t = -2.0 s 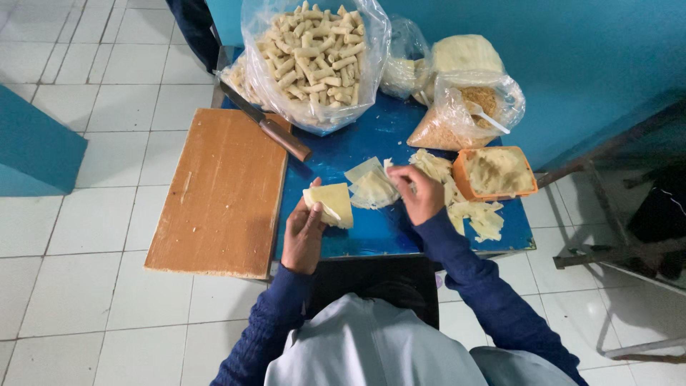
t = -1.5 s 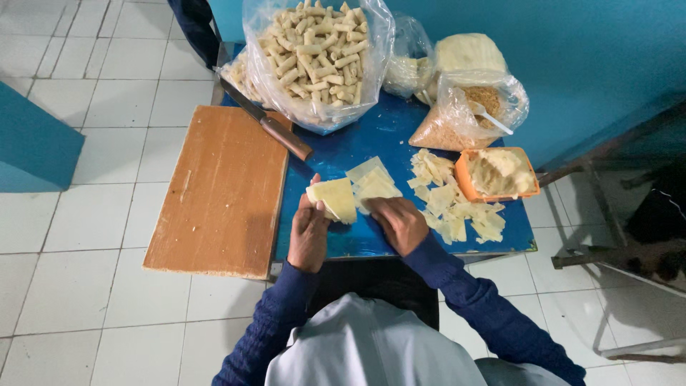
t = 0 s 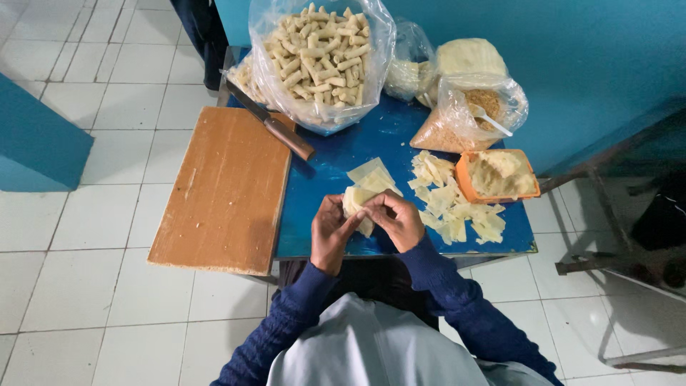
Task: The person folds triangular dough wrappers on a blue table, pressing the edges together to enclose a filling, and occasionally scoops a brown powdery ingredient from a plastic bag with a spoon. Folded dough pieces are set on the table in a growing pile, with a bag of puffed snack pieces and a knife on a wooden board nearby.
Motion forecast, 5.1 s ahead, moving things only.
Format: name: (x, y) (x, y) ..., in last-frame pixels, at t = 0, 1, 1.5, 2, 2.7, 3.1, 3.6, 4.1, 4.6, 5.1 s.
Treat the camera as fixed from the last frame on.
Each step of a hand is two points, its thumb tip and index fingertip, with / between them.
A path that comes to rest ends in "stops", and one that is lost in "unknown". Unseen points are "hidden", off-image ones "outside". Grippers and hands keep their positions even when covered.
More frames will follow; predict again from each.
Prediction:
stack of triangular dough wrappers: (356, 206) (323, 200) (330, 197) (354, 204) (355, 209) (344, 207) (319, 206) (330, 205) (351, 206) (353, 212)
thin dough wrapper: (362, 200) (378, 196) (378, 203) hidden hidden hidden hidden hidden hidden hidden
thin dough wrapper: hidden hidden hidden hidden (362, 205) (380, 197) (381, 200) (377, 210) hidden hidden
left hand: (360, 213)/(350, 201) (310, 206)/(309, 196) (308, 203)/(312, 194) (343, 208)/(346, 202) (367, 214)/(354, 204) (342, 210)/(335, 206) (307, 206)/(304, 199) (301, 207)/(310, 201) (335, 205)/(343, 202) (361, 215)/(335, 199)
right hand: (369, 208)/(369, 210) (401, 198)/(402, 195) (374, 228)/(373, 215) (364, 207)/(367, 202) (377, 210)/(376, 208) (406, 196)/(396, 191) (408, 199)/(408, 196) (378, 229)/(374, 218) (359, 211)/(361, 204) (378, 208)/(376, 205)

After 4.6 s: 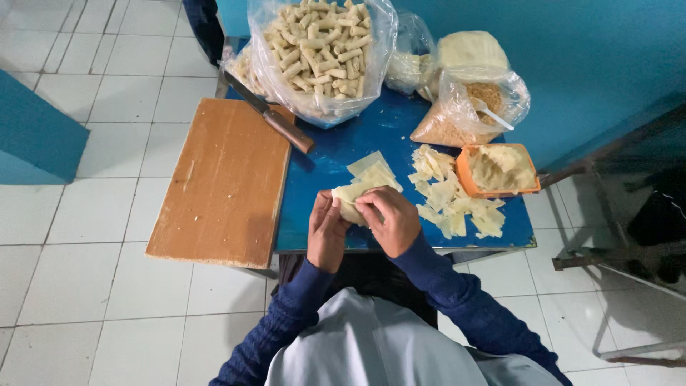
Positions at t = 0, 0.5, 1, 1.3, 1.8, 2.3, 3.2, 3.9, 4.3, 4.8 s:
stack of triangular dough wrappers: (350, 200) (352, 206) (351, 202) (351, 202) (352, 209) (329, 210) (340, 210) (321, 207) (316, 206) (299, 197)
thin dough wrapper: hidden (368, 199) (363, 196) (363, 196) (370, 206) (407, 198) (377, 212) (380, 210) (377, 219) (377, 225)
left hand: (334, 199)/(342, 196) (360, 210)/(334, 193) (364, 206)/(361, 207) (365, 209)/(360, 208) (350, 204)/(353, 214) (310, 204)/(320, 196) (319, 206)/(330, 201) (313, 210)/(312, 190) (307, 209)/(304, 187) (288, 203)/(283, 187)
right hand: (358, 205)/(360, 198) (378, 202)/(376, 200) (373, 204)/(371, 203) (373, 203)/(372, 203) (390, 197)/(387, 199) (423, 192)/(420, 188) (373, 224)/(372, 214) (406, 199)/(403, 194) (386, 240)/(375, 230) (430, 214)/(420, 203)

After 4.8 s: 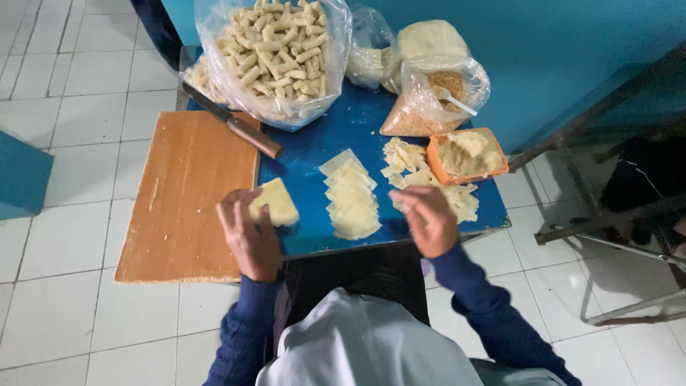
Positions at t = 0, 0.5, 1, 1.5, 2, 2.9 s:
stack of triangular dough wrappers: (274, 203) (229, 197) (223, 204) stops
left hand: (265, 210)/(257, 194) (246, 210)/(229, 189) (332, 238)/(326, 211) (352, 253)/(336, 214) (354, 251)/(344, 218) (355, 248)/(347, 220)
right hand: (408, 205)/(398, 196) (461, 156)/(452, 154) (453, 157)/(451, 156) (449, 161)/(453, 161) (404, 211)/(367, 204) (389, 219)/(356, 209)

